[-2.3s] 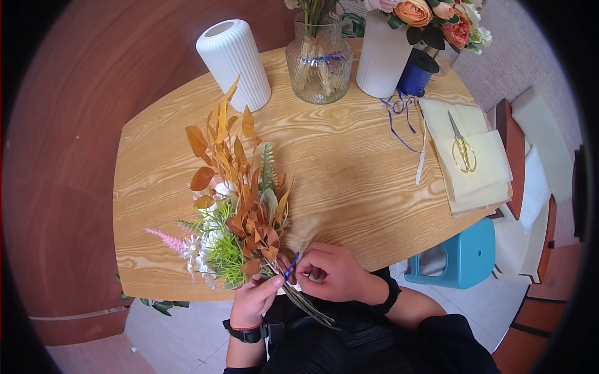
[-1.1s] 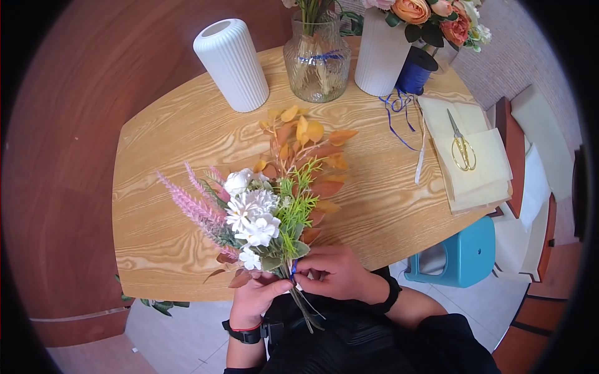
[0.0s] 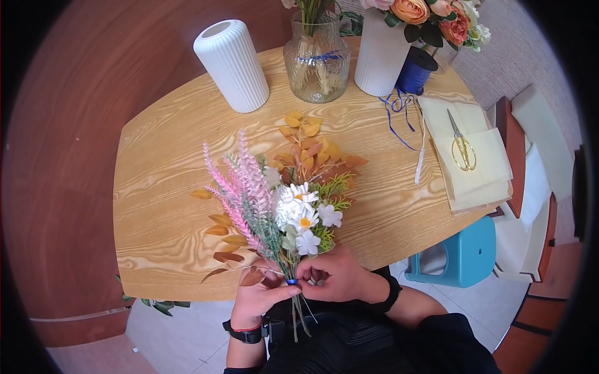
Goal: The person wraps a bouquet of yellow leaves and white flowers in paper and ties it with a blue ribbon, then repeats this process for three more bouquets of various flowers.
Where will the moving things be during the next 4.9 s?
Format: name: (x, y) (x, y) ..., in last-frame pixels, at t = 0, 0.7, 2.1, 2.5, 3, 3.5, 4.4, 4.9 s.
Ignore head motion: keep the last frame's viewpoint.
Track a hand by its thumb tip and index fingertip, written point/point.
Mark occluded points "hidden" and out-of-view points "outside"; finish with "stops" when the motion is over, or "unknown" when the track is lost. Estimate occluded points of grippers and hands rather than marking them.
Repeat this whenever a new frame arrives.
left hand: (296, 289)/(285, 271) (298, 290)/(289, 265) (293, 291)/(286, 258) (292, 292)/(285, 255) (292, 290)/(285, 255) (293, 286)/(287, 255) (293, 285)/(285, 253) (289, 286)/(282, 250)
right hand: (299, 285)/(301, 278) (303, 284)/(307, 275) (318, 274)/(315, 270) (317, 273)/(316, 269) (316, 272)/(316, 268) (313, 272)/(315, 269) (309, 273)/(311, 270) (308, 275)/(310, 271)

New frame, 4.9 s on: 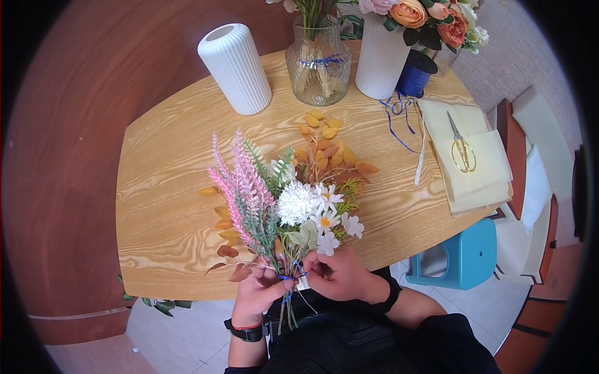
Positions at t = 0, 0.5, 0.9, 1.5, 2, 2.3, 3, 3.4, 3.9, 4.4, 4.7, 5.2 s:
blue ribbon piece: (292, 277) (291, 276) (291, 276) (291, 276) (291, 276) (291, 275) (290, 274) (291, 277) (295, 275) (299, 281) (400, 236) (400, 117)
right hand: (309, 274)/(311, 271) (308, 275)/(310, 271) (308, 276)/(308, 271) (308, 275)/(308, 272) (308, 275)/(309, 271) (307, 276)/(310, 271) (306, 276)/(309, 271) (306, 278)/(309, 273) (312, 273)/(314, 269) (338, 286)/(341, 280) (425, 235)/(429, 228) (426, 114)/(419, 95)

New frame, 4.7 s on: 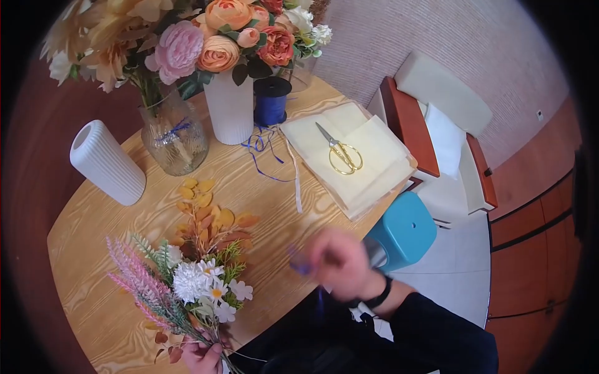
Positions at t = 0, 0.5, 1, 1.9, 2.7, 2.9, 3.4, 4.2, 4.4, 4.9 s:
small bouquet of yellow leaves, white flowers and pink spikes: (187, 280) (191, 282) (178, 280) (64, 327) (71, 272) (70, 271) (68, 252) (75, 256) (81, 236) (81, 240)
blue ribbon piece: (302, 266) (266, 151) stops
left hand: (217, 344)/(201, 326) (225, 346)/(206, 326) (223, 337)/(211, 320) (103, 356)/(102, 348) (92, 322)/(82, 316) (95, 328)/(88, 323) (85, 309)/(79, 310) (107, 318)/(100, 314) (103, 303)/(98, 300) (118, 304)/(102, 293)
right hand: (310, 268)/(310, 261) (279, 144)/(268, 127) (238, 367)/(229, 338) (239, 336)/(243, 333) (241, 331)/(244, 329) (241, 330)/(244, 329) (242, 329)/(245, 326) (243, 331)/(248, 329) (245, 331)/(252, 329) (247, 334)/(251, 331)

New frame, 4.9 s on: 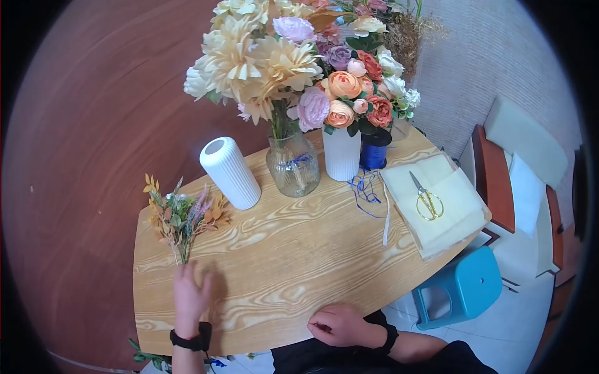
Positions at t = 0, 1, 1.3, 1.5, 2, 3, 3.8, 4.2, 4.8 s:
large paper-wrapped bouquet of cream dahlias and pink flowers: (271, 70) (278, 63) (281, 59) (282, 55) (281, 30) (202, 229) (226, 255) (191, 269) (222, 257)
blue ribbon piece: hidden hidden hidden hidden hidden (275, 363) (303, 346) (304, 334) (285, 321)
left hand: (208, 277)/(195, 265) (229, 247)/(233, 248) (227, 246)/(232, 247) (229, 246)/(233, 248) (229, 247)/(234, 248) (239, 305)/(250, 298) (283, 337)/(255, 314) (267, 322)/(248, 297) (263, 309)/(255, 294)
right hand: (311, 328)/(315, 326) (281, 140)/(301, 128) (278, 126)/(292, 131) (279, 128)/(292, 130) (276, 98)/(285, 99) (258, 298)/(261, 292) (291, 322)/(284, 306) (296, 345)/(297, 338) (285, 331)/(289, 319)

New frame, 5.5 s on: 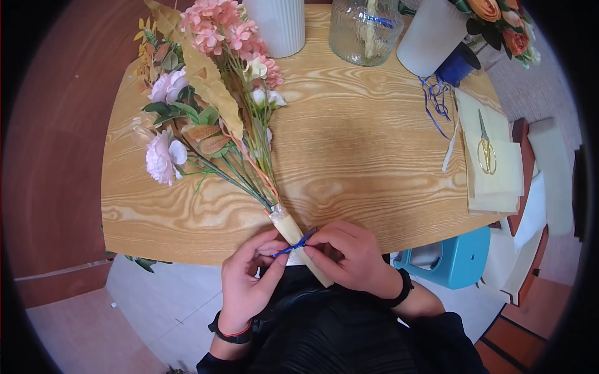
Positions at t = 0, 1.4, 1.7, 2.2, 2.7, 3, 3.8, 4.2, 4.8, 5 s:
left hand: (284, 258)/(275, 231) (252, 236)/(244, 239) (223, 233)/(218, 238) (210, 229)/(209, 232) (199, 232)/(195, 234) (294, 243)/(283, 209) (300, 259)/(286, 224) (295, 262)/(293, 252) (290, 254)/(290, 245) (292, 254)/(292, 246)
right hand: (310, 250)/(315, 244) (314, 251)/(319, 245) (314, 252)/(320, 245) (336, 246)/(338, 244) (372, 215)/(360, 220) (370, 217)/(357, 220) (368, 219)/(348, 220) (319, 251)/(312, 241) (316, 251)/(309, 239) (312, 251)/(308, 240)

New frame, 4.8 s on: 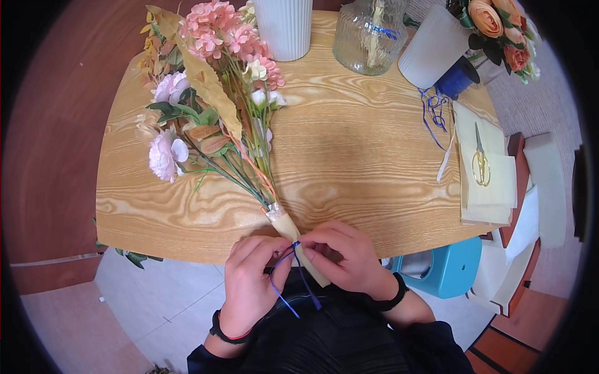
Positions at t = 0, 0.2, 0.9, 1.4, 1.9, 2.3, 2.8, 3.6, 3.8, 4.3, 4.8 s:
blue ribbon piece: (295, 246) (295, 248) (296, 251) (299, 252) (298, 252) (298, 251) (296, 253) (298, 254) (295, 254) (286, 254) (223, 263)
left hand: (284, 255)/(284, 246) (286, 255)/(287, 247) (287, 255)/(288, 248) (291, 258)/(291, 251) (301, 258)/(290, 252) (281, 253)/(275, 247) (288, 255)/(287, 248) (284, 246)/(281, 243) (277, 245)/(271, 239) (258, 238)/(248, 228) (225, 266)/(202, 256)
right hand: (310, 253)/(304, 241) (306, 253)/(303, 241) (303, 256)/(308, 247) (306, 259)/(312, 248) (305, 260)/(309, 245) (306, 257)/(310, 246) (307, 259)/(301, 243) (310, 262)/(315, 255) (314, 263)/(321, 257) (328, 257)/(355, 260) (320, 257)/(320, 230)

